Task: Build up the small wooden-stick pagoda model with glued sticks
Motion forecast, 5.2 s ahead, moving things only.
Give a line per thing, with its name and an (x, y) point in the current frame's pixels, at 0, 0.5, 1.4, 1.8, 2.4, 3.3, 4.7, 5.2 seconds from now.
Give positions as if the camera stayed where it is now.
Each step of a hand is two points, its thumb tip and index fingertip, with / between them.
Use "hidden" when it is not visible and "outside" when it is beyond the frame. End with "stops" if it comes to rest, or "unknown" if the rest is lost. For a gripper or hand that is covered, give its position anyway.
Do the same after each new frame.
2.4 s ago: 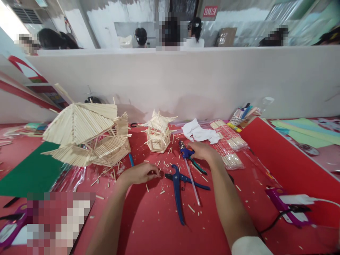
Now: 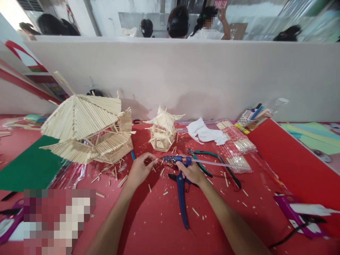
blue hot glue gun: (178, 160) (179, 158) (182, 156) (180, 159) (180, 159) hidden (174, 174) (174, 174)

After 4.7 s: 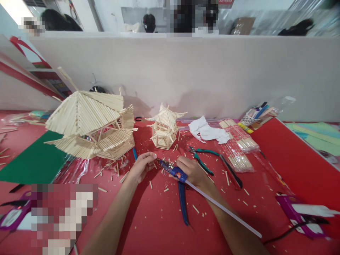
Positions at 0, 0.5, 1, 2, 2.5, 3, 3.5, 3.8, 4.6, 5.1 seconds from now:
blue hot glue gun: (175, 171) (175, 171) (176, 172) (193, 148) (184, 152) (187, 154) stops
left hand: (158, 157)/(155, 159) (158, 157)/(155, 159) (158, 157)/(154, 158) (159, 158)/(155, 159) (160, 158)/(157, 159) (162, 160)/(159, 160) (164, 161)/(161, 162) (164, 161)/(161, 162) (163, 160)/(161, 160) (162, 158)/(161, 159)
right hand: (170, 174)/(178, 172) (171, 174)/(179, 172) (171, 176)/(178, 172) (193, 156)/(195, 158) (189, 161)/(192, 158) (166, 156)/(168, 157) (160, 159)/(164, 157) stops

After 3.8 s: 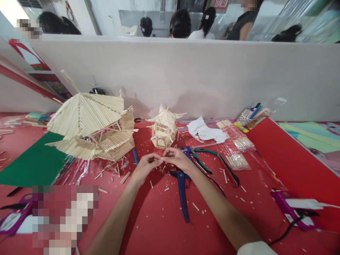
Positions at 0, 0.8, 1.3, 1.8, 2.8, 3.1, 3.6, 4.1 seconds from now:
short wooden stick: (161, 159) (161, 158) (161, 156) (153, 143) (153, 138) stops
left hand: (164, 161)/(162, 161) (163, 159)/(162, 160) (163, 158)/(161, 159) (154, 145)/(153, 146) (156, 138)/(154, 139) stops
right hand: (161, 159)/(164, 157) (161, 158)/(164, 157) (161, 156)/(164, 156) (171, 149)/(173, 149) (168, 144)/(167, 143) stops

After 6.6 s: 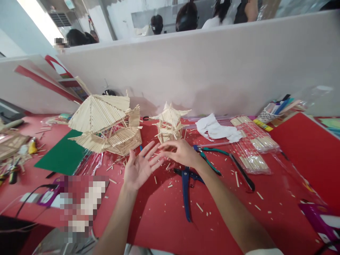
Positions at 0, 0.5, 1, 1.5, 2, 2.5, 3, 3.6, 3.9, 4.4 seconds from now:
left hand: (134, 147)/(154, 142) (130, 150)/(151, 142) (127, 149)/(152, 143) (128, 150)/(152, 144) (126, 150)/(149, 142) (122, 152)/(144, 141) (121, 157)/(149, 143) (141, 166)/(160, 150) (139, 162)/(158, 148) (127, 159)/(152, 146)
right hand: (161, 152)/(159, 153) (164, 155)/(163, 159) (163, 153)/(165, 157) (160, 159)/(160, 160) (162, 157)/(162, 159) (165, 165)/(167, 167) (157, 171)/(156, 173) (147, 167)/(144, 170) (152, 164)/(152, 167) (154, 167)/(158, 170)

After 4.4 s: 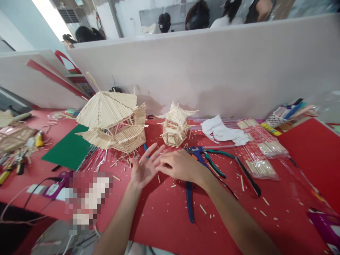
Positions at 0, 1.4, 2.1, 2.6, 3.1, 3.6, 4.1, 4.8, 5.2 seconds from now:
left hand: (133, 156)/(157, 144) (137, 148)/(156, 142) (133, 148)/(152, 141) (132, 149)/(152, 141) (126, 150)/(146, 139) (126, 151)/(145, 140) (131, 149)/(149, 140) (158, 150)/(157, 149) (160, 145)/(162, 146)
right hand: (159, 166)/(163, 169) (163, 155)/(162, 156) (163, 153)/(161, 152) (164, 151)/(164, 154) (165, 155)/(163, 157) (158, 160)/(161, 160) (165, 158)/(165, 159) (187, 148)/(192, 154) (187, 148)/(192, 153)

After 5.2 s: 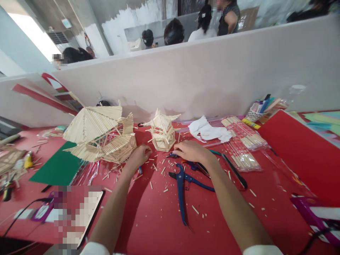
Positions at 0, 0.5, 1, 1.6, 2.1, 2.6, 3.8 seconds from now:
left hand: (151, 152)/(152, 153) (154, 155)/(155, 156) (154, 156)/(156, 157) (155, 154)/(155, 155) (151, 145)/(150, 146) (145, 144)/(147, 145) (146, 142)/(146, 142)
right hand: (174, 152)/(179, 156) (175, 153)/(177, 156) (174, 153)/(176, 155) (173, 149)/(173, 151) (166, 145)/(167, 144) (161, 147)/(161, 148) (160, 147)/(160, 148)

